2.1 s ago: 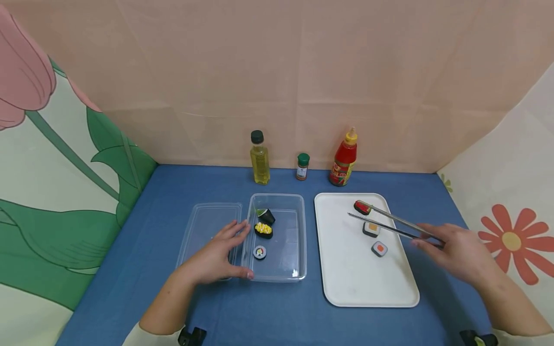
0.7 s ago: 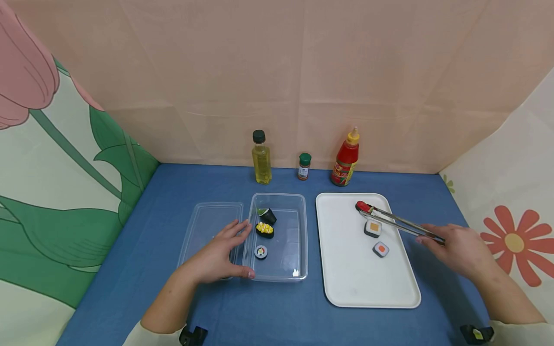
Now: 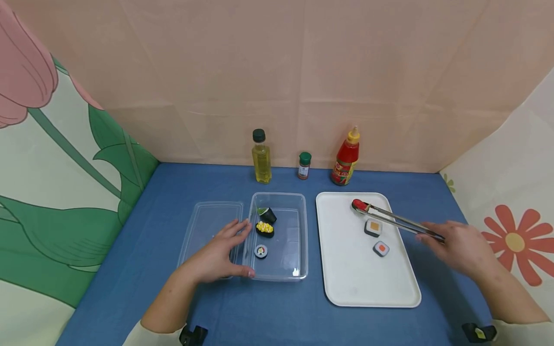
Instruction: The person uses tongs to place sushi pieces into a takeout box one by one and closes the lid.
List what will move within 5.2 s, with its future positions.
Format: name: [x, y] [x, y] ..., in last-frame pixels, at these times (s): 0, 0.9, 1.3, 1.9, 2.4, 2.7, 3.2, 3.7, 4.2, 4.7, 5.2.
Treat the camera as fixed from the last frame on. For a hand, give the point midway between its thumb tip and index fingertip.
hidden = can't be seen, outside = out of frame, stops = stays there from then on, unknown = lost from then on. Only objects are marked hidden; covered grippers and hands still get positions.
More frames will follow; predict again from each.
metal tongs: [401, 222] [388, 220] [380, 217] [363, 213] [349, 210] [340, 209] [329, 209] [323, 202] [314, 200] stops
red-topped gunkan sushi: [360, 206] [343, 205] [332, 204] [316, 204] [303, 203] [295, 205] [287, 209] stops
right hand: [417, 234] [403, 232] [394, 230] [375, 223] [361, 218] [352, 216] [342, 214] [335, 204] [322, 200] [316, 199] [319, 197]

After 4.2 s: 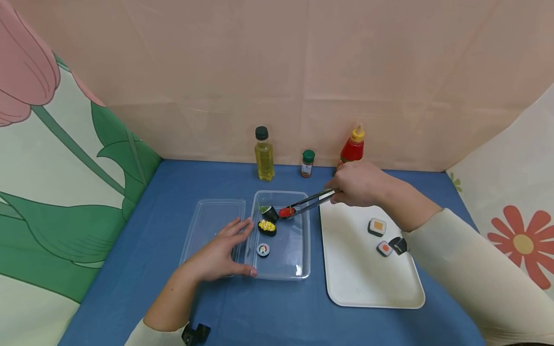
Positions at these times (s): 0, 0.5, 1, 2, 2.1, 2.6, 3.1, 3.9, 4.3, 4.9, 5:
metal tongs: [317, 199] [315, 197] [316, 196] [331, 205] [334, 206] [343, 213] [358, 218] [383, 226] [399, 229] [416, 234] [417, 234]
right hand: [325, 200] [319, 198] [322, 197] [340, 206] [342, 208] [355, 217] [372, 224] [396, 234] [413, 239] [432, 244] [434, 245]

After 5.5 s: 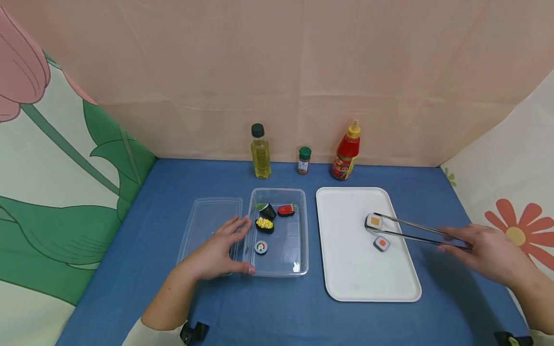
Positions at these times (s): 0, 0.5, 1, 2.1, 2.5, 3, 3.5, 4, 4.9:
metal tongs: [419, 232] [418, 233] [416, 231] [398, 225] [387, 221] [374, 217] [363, 214] [345, 213] [323, 211]
square sushi roll with yellow center: [374, 222] [374, 223] [370, 222] [350, 217] [340, 217] [326, 213] [315, 213] [299, 215] [284, 222]
right hand: [437, 242] [438, 243] [434, 242] [412, 235] [402, 232] [390, 225] [378, 220] [358, 218] [333, 213]

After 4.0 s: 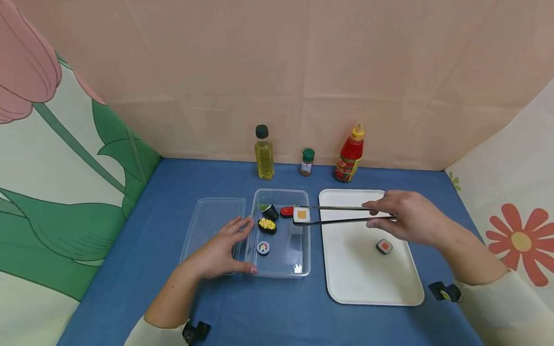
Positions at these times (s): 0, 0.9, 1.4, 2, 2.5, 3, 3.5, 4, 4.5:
metal tongs: [348, 214] [326, 212] [318, 209] [316, 210] [317, 210] [321, 210] [332, 216] [344, 218] [370, 224]
square sushi roll with yellow center: [301, 215] [286, 222] stops
right hand: [360, 220] [336, 214] [325, 211] [321, 212] [323, 213] [330, 212] [341, 218] [357, 221] [383, 231]

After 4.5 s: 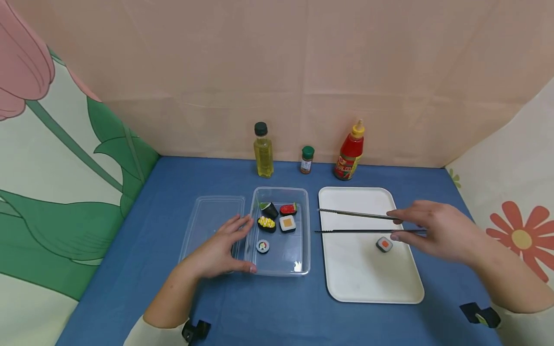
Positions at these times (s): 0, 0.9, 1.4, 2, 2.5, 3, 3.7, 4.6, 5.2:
metal tongs: [370, 223] [409, 238] [424, 247] [435, 258] [438, 260] [433, 256] [416, 247] [387, 234] [370, 229]
small sushi roll with orange-red center: [384, 244] [384, 244] [384, 244] [384, 244] [385, 245] [382, 242] [364, 236] [337, 230] [321, 228]
right hand: [384, 230] [426, 249] [441, 260] [451, 271] [454, 270] [452, 268] [430, 258] [402, 242] [384, 236]

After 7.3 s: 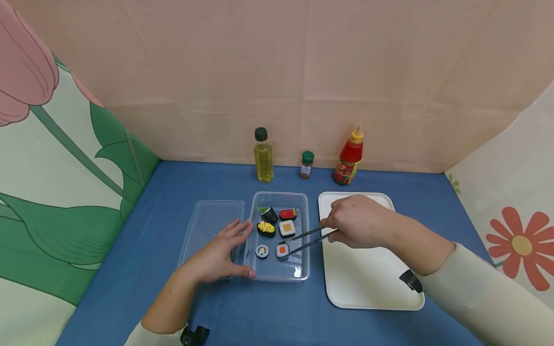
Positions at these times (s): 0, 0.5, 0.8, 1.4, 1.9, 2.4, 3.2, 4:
metal tongs: [315, 235] [315, 235] [318, 235] [331, 234] [342, 235] [360, 235] [385, 234] [418, 235]
right hand: [322, 238] [321, 237] [324, 236] [338, 236] [353, 237] [372, 240] [401, 246] [433, 250]

